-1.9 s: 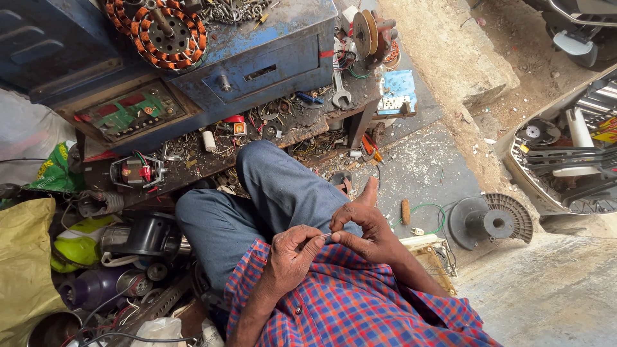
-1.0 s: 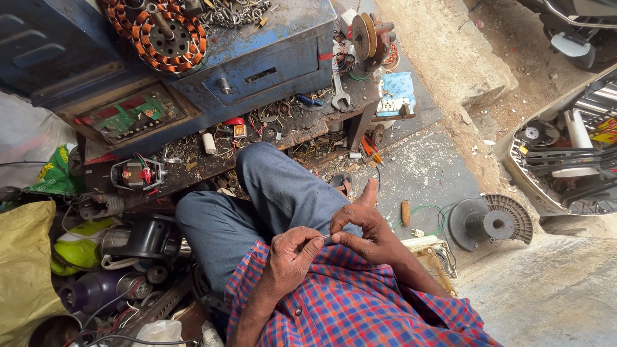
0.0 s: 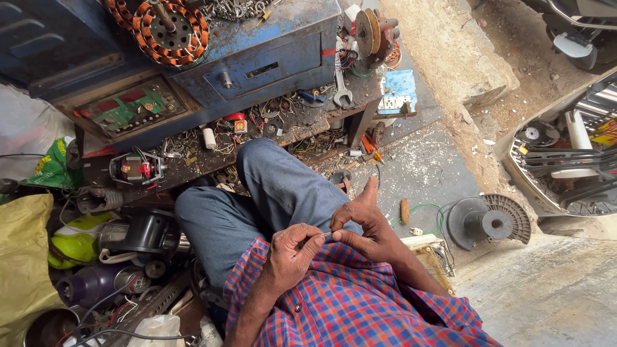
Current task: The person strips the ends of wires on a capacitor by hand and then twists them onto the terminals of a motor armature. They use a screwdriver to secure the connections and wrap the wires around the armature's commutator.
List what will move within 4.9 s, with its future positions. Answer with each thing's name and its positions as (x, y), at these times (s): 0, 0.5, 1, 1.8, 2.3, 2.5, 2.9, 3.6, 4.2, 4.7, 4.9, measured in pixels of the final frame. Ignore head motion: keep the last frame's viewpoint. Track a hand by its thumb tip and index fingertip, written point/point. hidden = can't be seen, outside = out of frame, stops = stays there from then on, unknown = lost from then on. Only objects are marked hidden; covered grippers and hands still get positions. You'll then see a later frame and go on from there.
white cylindrical capacitor with pink wire leads: (325, 234) (327, 232) (335, 229) (324, 232) (328, 229) (329, 230) (325, 224) (322, 224) (308, 245) (327, 255) (332, 230)
left hand: (323, 237)/(322, 238) (324, 237)/(322, 238) (328, 240)/(331, 233) (323, 230)/(320, 211) (317, 225)/(319, 216) (316, 224)/(319, 217) (317, 224)/(318, 206) (319, 229)/(320, 210) (310, 219)/(312, 217) (335, 233)/(333, 230) (334, 231)/(330, 229)
right hand: (334, 236)/(337, 232) (336, 235)/(336, 230) (344, 227)/(342, 226) (325, 245)/(318, 219) (326, 244)/(321, 216) (326, 246)/(320, 217) (333, 241)/(324, 221) (339, 233)/(327, 220) (343, 236)/(335, 214) (341, 228)/(341, 224) (341, 227)/(341, 223)

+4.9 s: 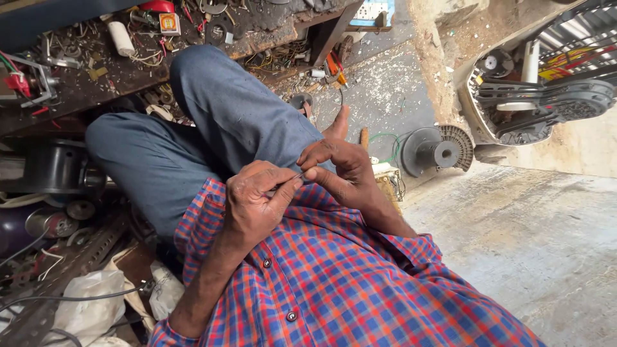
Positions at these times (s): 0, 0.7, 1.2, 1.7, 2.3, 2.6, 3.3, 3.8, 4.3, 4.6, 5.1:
white cylindrical capacitor with pink wire leads: (298, 177) (295, 204) (308, 178) (302, 172) (278, 189) (294, 169) (292, 170) (297, 175) (291, 176) (282, 163) (287, 168)
left hand: (301, 179)/(295, 176) (306, 189)/(307, 187) (304, 183)/(299, 179) (297, 178)/(297, 181) (302, 178)/(301, 172) (292, 171)/(289, 171) (289, 171)/(285, 171) (293, 175)/(290, 173) (286, 175)/(286, 170) (279, 163)/(277, 158) (287, 170)/(287, 163)
right hand: (309, 174)/(309, 169) (315, 174)/(314, 171) (316, 173)/(320, 170) (315, 166)/(310, 161) (321, 151)/(320, 154) (306, 163)/(305, 165) (305, 172)/(302, 164) (306, 172)/(307, 173) (294, 182)/(296, 170) (290, 164)/(287, 175) (291, 160)/(291, 164)

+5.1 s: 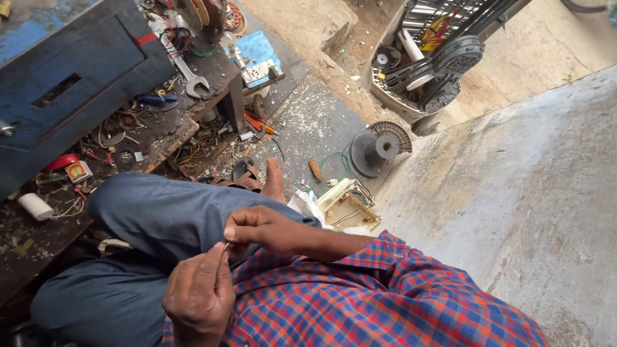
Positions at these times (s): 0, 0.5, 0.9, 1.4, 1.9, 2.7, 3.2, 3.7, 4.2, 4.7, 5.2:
white cylindrical capacitor with pink wire leads: (226, 247) (211, 275) (228, 240) (241, 281) (220, 266) (206, 266) (297, 345) (205, 231) (211, 233) (216, 231) (311, 159)
left hand: (222, 249)/(218, 244) (227, 250)/(223, 243) (221, 244)/(218, 237) (235, 242)/(237, 237) (232, 272)/(214, 239) (217, 272)/(194, 257) (208, 275)/(167, 254) (217, 241)/(183, 227) (214, 235)/(180, 240) (217, 240)/(206, 227) (267, 135)/(271, 132)
right hand: (229, 238)/(232, 241) (238, 244)/(225, 237) (239, 229)/(235, 227) (238, 234)/(229, 216) (243, 208)/(239, 208) (239, 232)/(218, 215) (243, 246)/(232, 228) (240, 230)/(226, 209) (217, 253)/(199, 219) (220, 247)/(200, 220) (304, 173)/(304, 149)

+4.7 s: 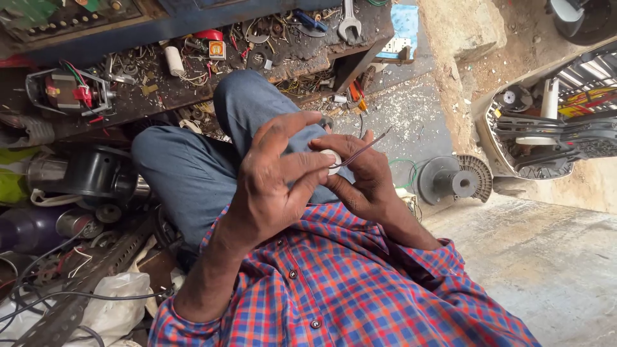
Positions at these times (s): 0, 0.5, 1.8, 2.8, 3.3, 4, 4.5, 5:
white cylindrical capacitor with pink wire leads: (329, 162) (423, 145) (277, 166) (265, 134) (260, 92) (262, 117) (253, 134) (259, 132)
left hand: (328, 171)/(331, 153) (388, 99)/(393, 98) (262, 146)/(264, 138) (270, 142)/(266, 106) (276, 90)/(264, 75) (277, 120)/(266, 100) (267, 141)/(252, 119) (273, 136)/(260, 118)
right hand: (318, 178)/(317, 144) (408, 155)/(422, 132) (283, 182)/(271, 153) (362, 114)/(366, 102) (298, 105)/(299, 98) (291, 80)/(294, 73) (296, 92)/(301, 86) (296, 104)/(303, 101)

